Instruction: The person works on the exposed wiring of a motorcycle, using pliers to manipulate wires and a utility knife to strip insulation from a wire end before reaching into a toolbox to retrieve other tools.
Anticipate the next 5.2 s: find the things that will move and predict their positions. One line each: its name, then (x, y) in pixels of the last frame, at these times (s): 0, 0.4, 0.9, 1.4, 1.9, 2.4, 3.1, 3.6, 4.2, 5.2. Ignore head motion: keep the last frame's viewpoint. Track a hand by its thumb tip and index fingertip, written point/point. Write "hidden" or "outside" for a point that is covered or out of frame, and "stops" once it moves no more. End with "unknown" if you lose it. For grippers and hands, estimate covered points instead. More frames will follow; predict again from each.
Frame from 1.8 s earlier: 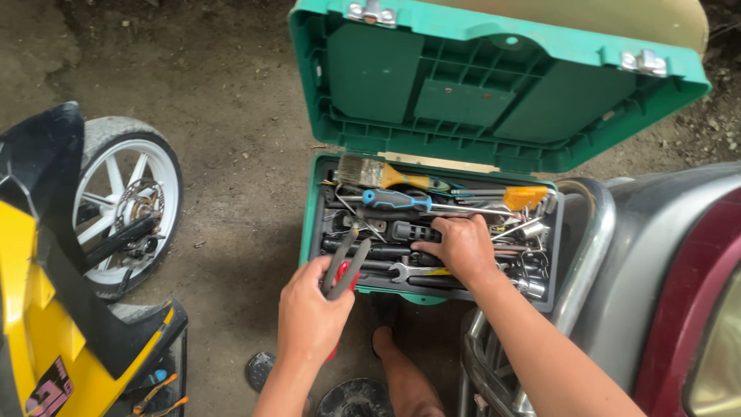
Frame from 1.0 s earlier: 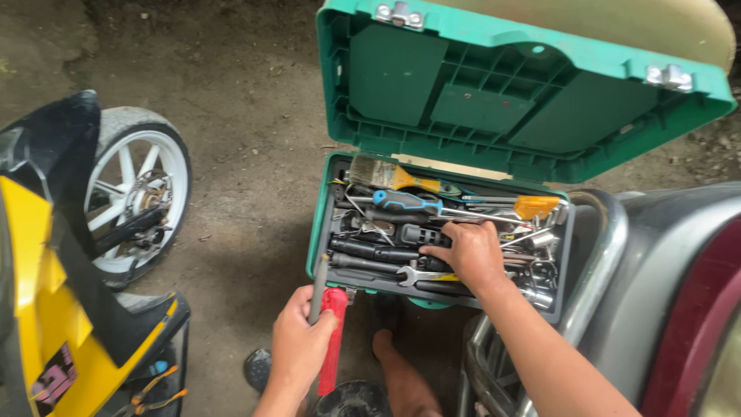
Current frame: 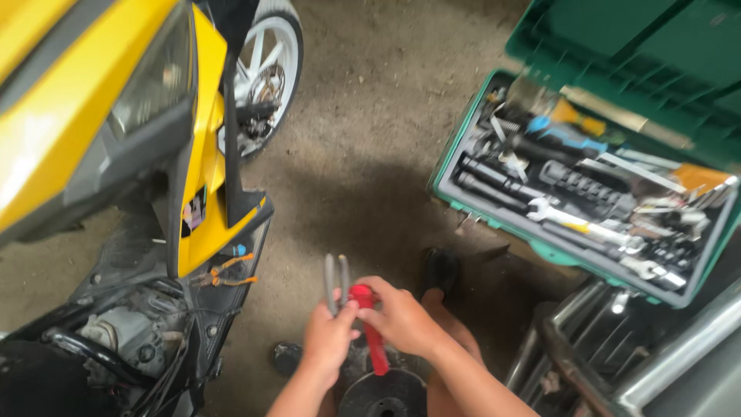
red utility knife: (370, 329) (315, 293) (248, 324) (147, 339) (140, 307) (112, 291) (140, 282) (185, 248) (161, 278) (163, 285)
grey-handled pliers: (336, 290) (290, 303) (224, 344) (98, 365) (56, 372) (96, 343) (123, 324) (170, 273) (163, 294) hidden
left hand: (353, 304)/(356, 297) (296, 315)/(301, 306) (222, 364)/(231, 337) (106, 383)/(112, 373) (55, 393)/(61, 381) (94, 364)/(94, 350) (86, 350)/(53, 333) outside/(12, 373) outside/(33, 396) (80, 346)/(105, 346)
right hand: (356, 311)/(354, 285) (312, 291)/(314, 274) (240, 320)/(242, 303) (132, 324)/(122, 309) (146, 312)/(148, 301) (134, 310)/(120, 296) (141, 299)/(145, 294) (183, 265)/(185, 257) (171, 292)/(170, 281) (173, 296)/(180, 281)

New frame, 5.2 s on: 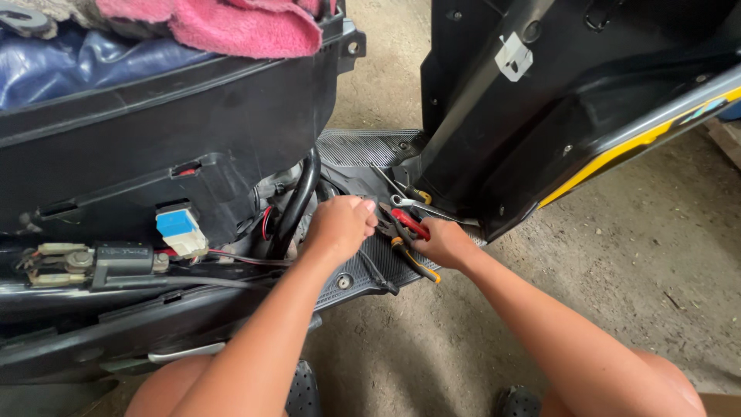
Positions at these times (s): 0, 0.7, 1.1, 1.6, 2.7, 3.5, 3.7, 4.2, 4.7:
red utility knife: (413, 226) (402, 226) (404, 231) (404, 222) (410, 233) (388, 256) (389, 250) (399, 249) (397, 252)
thin black wire with connector: (373, 269) (373, 269) (359, 252) (352, 244) stops
left hand: (369, 203)/(371, 223) (369, 224)/(356, 237) (381, 287)/(371, 271) (387, 265)/(367, 250) (387, 277)/(363, 256) (401, 281)/(385, 265) (393, 280)/(372, 256) (383, 272)/(370, 256) (379, 263)/(382, 260)
right hand: (414, 242)/(424, 236) (406, 243)/(407, 224) (408, 250)/(400, 224) (412, 232)/(407, 239) (425, 246)/(418, 254) (386, 282)/(389, 270) (386, 273)/(389, 272) (389, 268)/(388, 269) (388, 280)/(383, 260)

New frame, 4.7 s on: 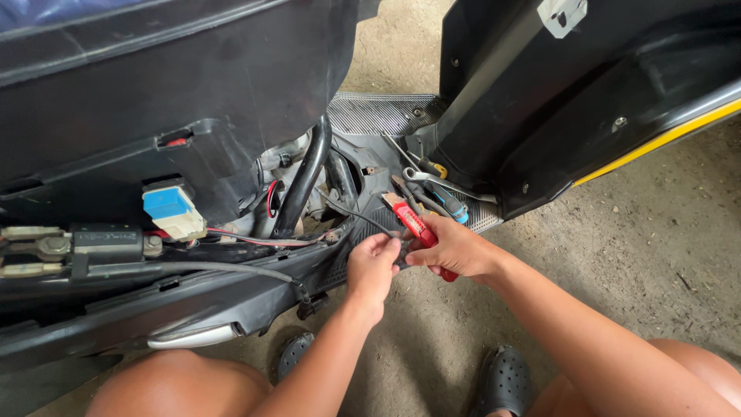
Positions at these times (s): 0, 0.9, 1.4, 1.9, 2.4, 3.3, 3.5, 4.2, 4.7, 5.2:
red utility knife: (419, 231) (416, 228) (408, 229) (409, 218) (403, 229) (394, 217) (393, 217) (397, 225) (395, 220) (395, 215)
left hand: (396, 240)/(400, 237) (394, 238)/(398, 247) (394, 238)/(395, 246) (396, 239)/(397, 244) (400, 253)/(400, 260) (389, 247)/(389, 255) (387, 245)/(391, 253) (383, 247)/(387, 257) (383, 251)/(388, 261) (379, 240)/(390, 252)
right hand: (409, 261)/(403, 238) (404, 250)/(406, 248) (404, 247)/(411, 239) (400, 237)/(409, 243) (388, 247)/(397, 252) (372, 225)/(386, 228) (371, 223)/(385, 229) (377, 238)/(386, 246) (371, 226)/(379, 232) (372, 221)/(379, 229)

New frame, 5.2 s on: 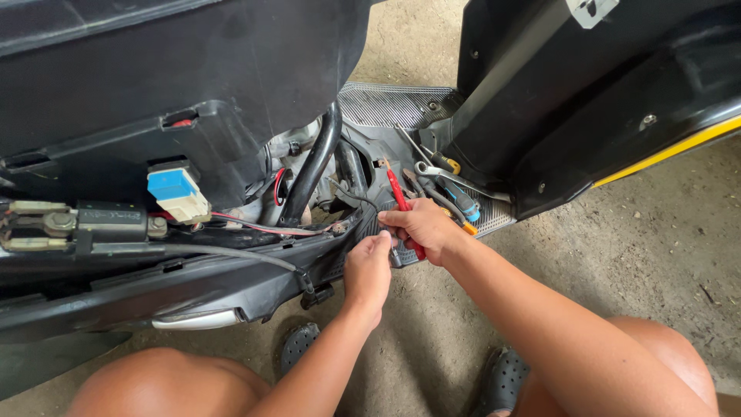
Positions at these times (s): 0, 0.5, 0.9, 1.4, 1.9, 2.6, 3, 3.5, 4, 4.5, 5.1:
red utility knife: (404, 210) (404, 210) (406, 210) (408, 209) (410, 208) (419, 209) (416, 211) (417, 209) (417, 205) stops
left hand: (387, 234)/(398, 247) (387, 231)/(389, 239) (387, 234)/(390, 238) (382, 234)/(390, 233) (386, 232)/(394, 230) (396, 234)/(400, 231) (413, 243)/(404, 237) (405, 244)/(400, 236) (404, 245)/(401, 228) (403, 243)/(394, 225) (406, 242)/(396, 222)
right hand: (381, 215)/(388, 223) (380, 217)/(387, 223) (382, 215)/(388, 222) (385, 212)/(390, 221) (387, 212)/(391, 221) (395, 212)/(394, 219) (394, 215)/(396, 222) (394, 212)/(395, 220) (392, 209)/(395, 216) stops

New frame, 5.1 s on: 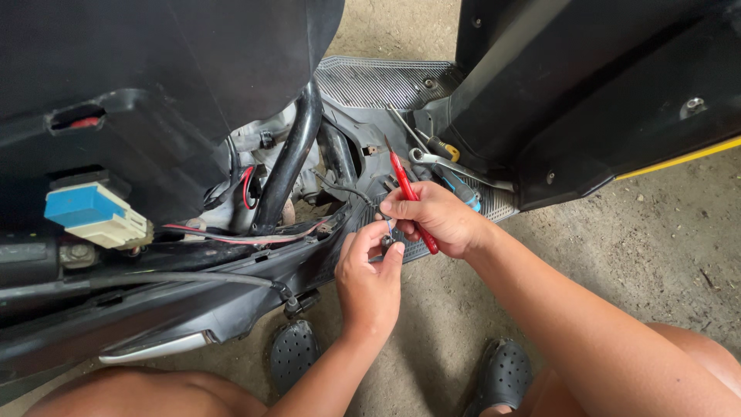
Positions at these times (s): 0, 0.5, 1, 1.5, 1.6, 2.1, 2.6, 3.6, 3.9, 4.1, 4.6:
red utility knife: (412, 200) (405, 212) (399, 212) (411, 232) (416, 232) (423, 235) (427, 240) (430, 221) (409, 228) (403, 224) (422, 228)
thin black wire with connector: (362, 197) (364, 208) (361, 207) (359, 215) (357, 217) (360, 219) (357, 218) (357, 219) (358, 219) (359, 215) (362, 214)
left hand: (400, 247)/(389, 224) (403, 252)/(394, 240) (379, 237)/(389, 247) (372, 230)/(381, 234) (376, 232)/(382, 237) (390, 230)/(379, 227) (385, 233)/(386, 226) (385, 232)/(389, 234) stops
right hand: (384, 204)/(387, 212) (381, 221)/(384, 228) (378, 224)/(380, 232) (383, 241)/(392, 252) (388, 241)/(392, 252) (397, 262)/(395, 247) (399, 267)/(407, 255) (406, 243)/(411, 238) (400, 246)/(413, 242) (402, 245)/(414, 239) (396, 226)/(404, 239)

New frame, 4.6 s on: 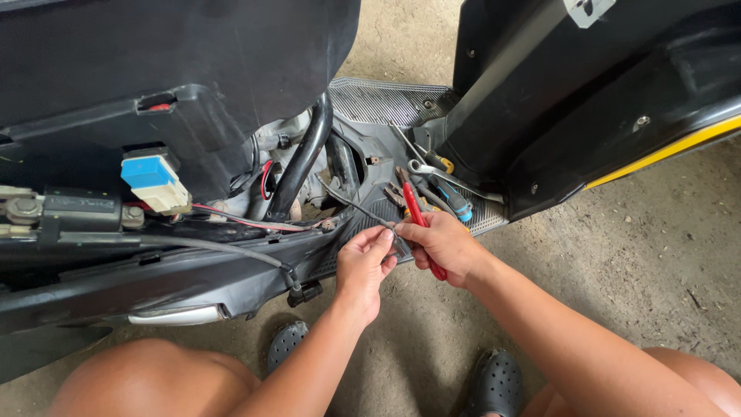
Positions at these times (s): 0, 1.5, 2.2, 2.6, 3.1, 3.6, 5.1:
red utility knife: (420, 226) (430, 243) (426, 243) (425, 243) (439, 218) (406, 224) (401, 235)
left hand: (389, 232)/(391, 231) (381, 236)/(385, 241) (376, 239)/(383, 245) (374, 235)/(390, 228) (379, 234)/(384, 242) (386, 238)/(389, 249) (378, 226)/(380, 233)
right hand: (397, 224)/(403, 236) (442, 259)/(420, 225) (445, 258)/(417, 226) (442, 255)/(415, 226) (447, 243)/(440, 222) (396, 244)/(398, 240) (387, 270)/(401, 253)

